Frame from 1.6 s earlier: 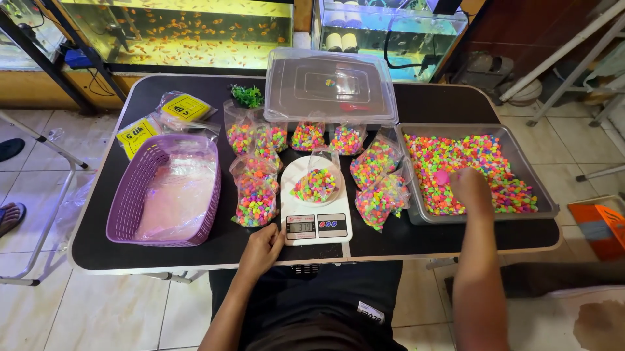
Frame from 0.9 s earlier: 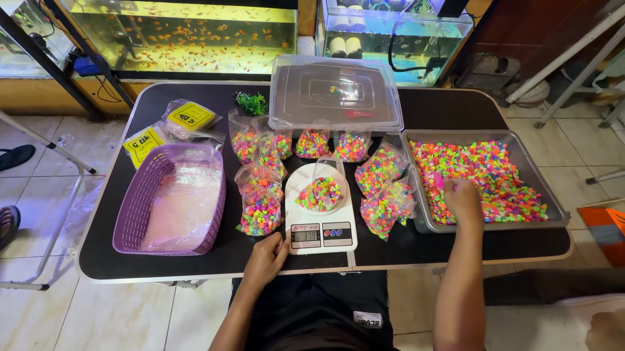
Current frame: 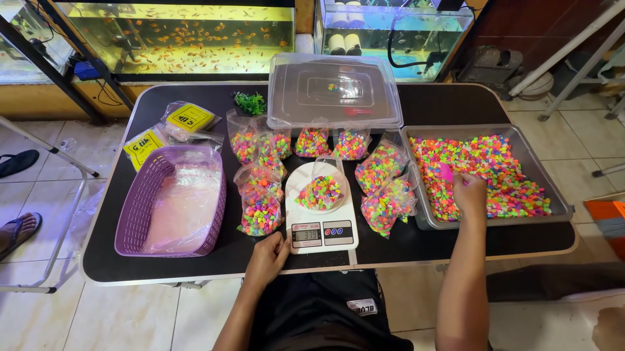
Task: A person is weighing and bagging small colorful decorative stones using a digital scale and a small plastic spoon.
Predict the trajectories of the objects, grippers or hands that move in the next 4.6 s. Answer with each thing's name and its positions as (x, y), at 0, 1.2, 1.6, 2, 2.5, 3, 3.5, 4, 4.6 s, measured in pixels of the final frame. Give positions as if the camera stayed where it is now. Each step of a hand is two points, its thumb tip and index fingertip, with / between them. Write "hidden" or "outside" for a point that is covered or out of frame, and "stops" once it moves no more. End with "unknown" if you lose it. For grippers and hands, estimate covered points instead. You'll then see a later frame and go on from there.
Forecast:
pink plastic spoon: (448, 174) (408, 157) (354, 173) (344, 176) (399, 167) (450, 177) (436, 161) (462, 170) (460, 177)
right hand: (450, 174)/(450, 176) (418, 157)/(412, 159) (360, 173)/(355, 170) (348, 178)/(347, 177) (402, 174)/(401, 168) (452, 183)/(454, 179) (438, 165)/(439, 160) (465, 173)/(468, 175) (466, 178)/(465, 181)

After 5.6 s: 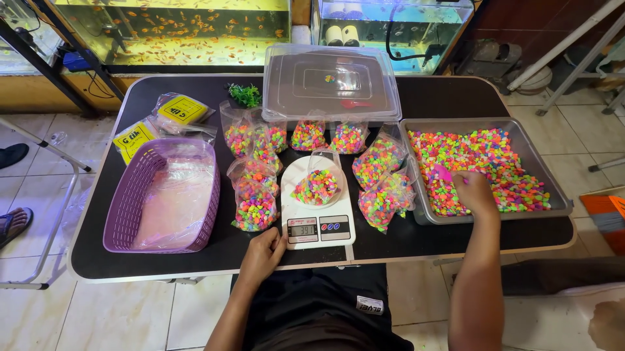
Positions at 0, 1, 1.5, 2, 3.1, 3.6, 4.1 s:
pink plastic spoon: (447, 175) (462, 164) (414, 160) (338, 161) (465, 209) (462, 207) (453, 199)
left hand: (286, 236)/(273, 251) (285, 235)/(273, 251) (287, 236)/(274, 250) (288, 237)/(275, 250) (284, 233)/(270, 249) (284, 233)/(270, 249) (302, 234)/(290, 241)
right hand: (450, 178)/(446, 176) (470, 168)/(465, 176) (427, 161)/(421, 160) (345, 166)/(349, 170) (465, 196)/(474, 213) (467, 208)/(474, 216) (484, 213)/(492, 221)

